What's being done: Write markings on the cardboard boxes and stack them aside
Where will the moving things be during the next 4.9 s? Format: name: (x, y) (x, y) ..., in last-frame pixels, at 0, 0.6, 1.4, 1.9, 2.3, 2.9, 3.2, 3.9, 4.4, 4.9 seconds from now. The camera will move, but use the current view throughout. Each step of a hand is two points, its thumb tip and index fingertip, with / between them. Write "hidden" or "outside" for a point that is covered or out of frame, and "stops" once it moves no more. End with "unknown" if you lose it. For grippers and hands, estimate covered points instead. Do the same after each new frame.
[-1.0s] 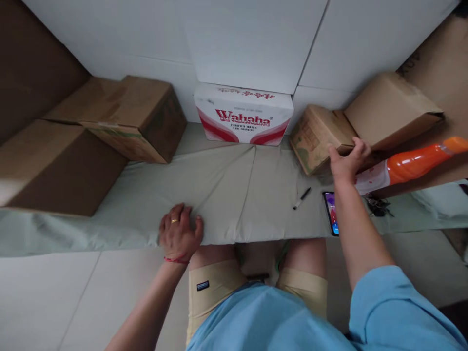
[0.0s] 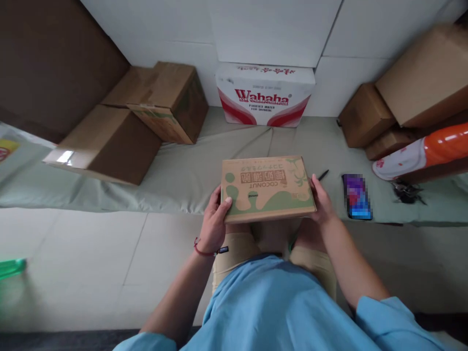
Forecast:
cardboard box with green coconut print: (268, 188) (288, 186) (268, 189) (272, 191) (273, 197) (260, 176) (263, 178) (275, 183) (294, 185) (279, 174)
left hand: (228, 197)/(228, 184) (226, 205)/(247, 178) (203, 187)/(229, 184) (234, 205)/(232, 183) (224, 186)/(224, 201) (203, 182)/(211, 181) (182, 192)/(213, 187) (213, 191)/(231, 191) (283, 258)/(284, 226) (243, 216)/(230, 188)
right hand: (310, 173)/(294, 176) (321, 190)/(311, 189) unknown

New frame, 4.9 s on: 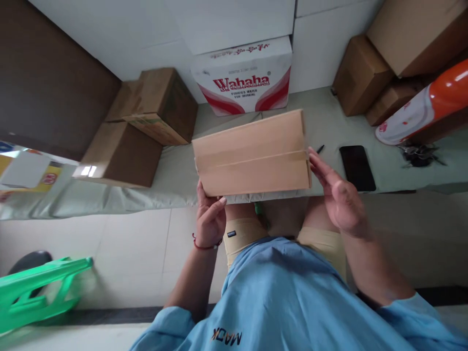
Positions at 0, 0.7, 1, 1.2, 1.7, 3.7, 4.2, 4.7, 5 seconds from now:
cardboard box with green coconut print: (252, 154) (254, 165) (253, 165) (238, 155) (252, 155) (279, 165) (296, 159) (297, 173) (299, 165)
left hand: (226, 198)/(212, 175) (222, 198)/(213, 182) (222, 194)/(223, 189) (201, 186)/(209, 192) (197, 189)/(203, 184) (264, 193)/(243, 155) (270, 202)/(287, 185) (286, 216)/(301, 195) (300, 214)/(308, 187)
right hand: (338, 184)/(310, 157) (298, 181)/(298, 159) (294, 190)/(292, 173) (296, 188)/(291, 164) (299, 186)/(291, 155) (316, 205)/(314, 192) (308, 224)/(313, 231) unknown

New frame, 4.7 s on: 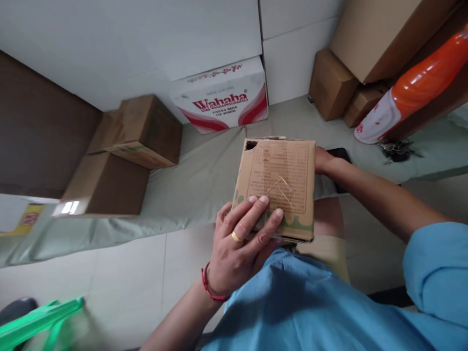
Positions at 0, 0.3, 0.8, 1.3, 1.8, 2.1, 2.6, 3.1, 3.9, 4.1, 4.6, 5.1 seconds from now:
cardboard box with green coconut print: (276, 188) (276, 182) (276, 179) stops
black and white marker pen: hidden hidden (367, 32) (266, 105) (260, 108) (258, 108) (256, 109) (266, 93) (256, 100) (258, 99) (260, 97) (319, 140)
left hand: (272, 233)/(281, 212) (284, 230)/(286, 204) (289, 201)/(285, 166) (288, 191)/(277, 166) (287, 190)/(277, 166) (287, 191)/(277, 166) (287, 191)/(278, 167) (286, 190)/(278, 166) (287, 191)/(277, 166) (287, 191)/(279, 166) (287, 191)/(279, 166) (281, 189)/(281, 173)

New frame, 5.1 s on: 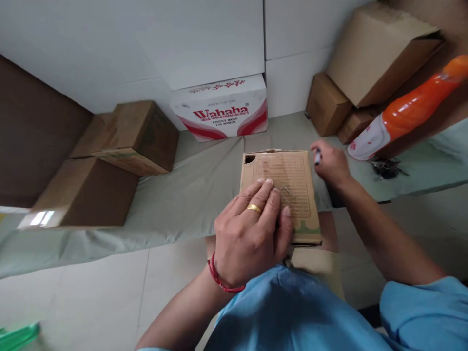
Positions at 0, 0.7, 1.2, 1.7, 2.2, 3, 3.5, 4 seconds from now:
cardboard box with green coconut print: (280, 197) (286, 189) (250, 190) (248, 188) (247, 185) (225, 192) (219, 198) (237, 184)
black and white marker pen: (317, 157) (303, 173) stops
black smartphone: (336, 198) (342, 183) (345, 182) (341, 181) (338, 185) (310, 187) (295, 198) (332, 175)
left hand: (285, 209)/(286, 193) (324, 231)/(301, 189) (238, 215)/(196, 183) unknown
right hand: (315, 152)/(308, 149) (328, 199)/(350, 194) (326, 192)/(346, 187) (327, 191)/(345, 183) (324, 197)/(342, 184) (274, 221)/(296, 181) (257, 227)/(288, 182) (301, 196)/(325, 173)

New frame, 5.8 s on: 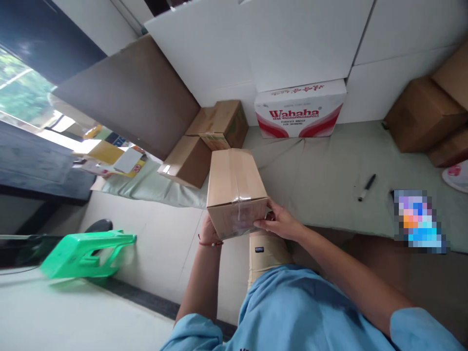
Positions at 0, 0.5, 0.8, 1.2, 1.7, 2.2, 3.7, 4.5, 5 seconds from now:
cardboard box with green coconut print: (236, 191) (215, 172) (215, 174) (198, 176) (204, 163) stops
plain tan cardboard box: (453, 76) (453, 76) (453, 76) (453, 76) (453, 76) (453, 76) hidden hidden (300, 183)
right hand: (253, 225)/(255, 207) (252, 176)/(258, 162) (246, 184)/(252, 169) (228, 170)/(225, 153) (279, 205)/(275, 210) outside unknown

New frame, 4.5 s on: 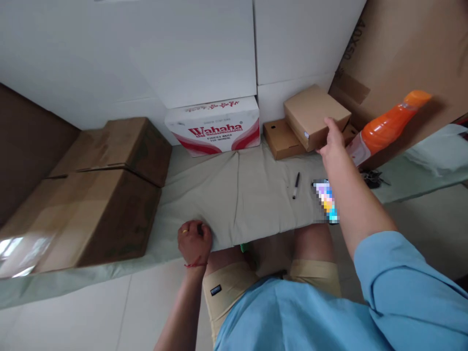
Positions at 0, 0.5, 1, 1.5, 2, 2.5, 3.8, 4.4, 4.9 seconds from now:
plain tan cardboard box: hidden (242, 198) (231, 189) (219, 179) (250, 183) (266, 194) (258, 192) (258, 193) (247, 200)
left hand: (203, 224)/(204, 224) (202, 220)/(205, 209) unknown

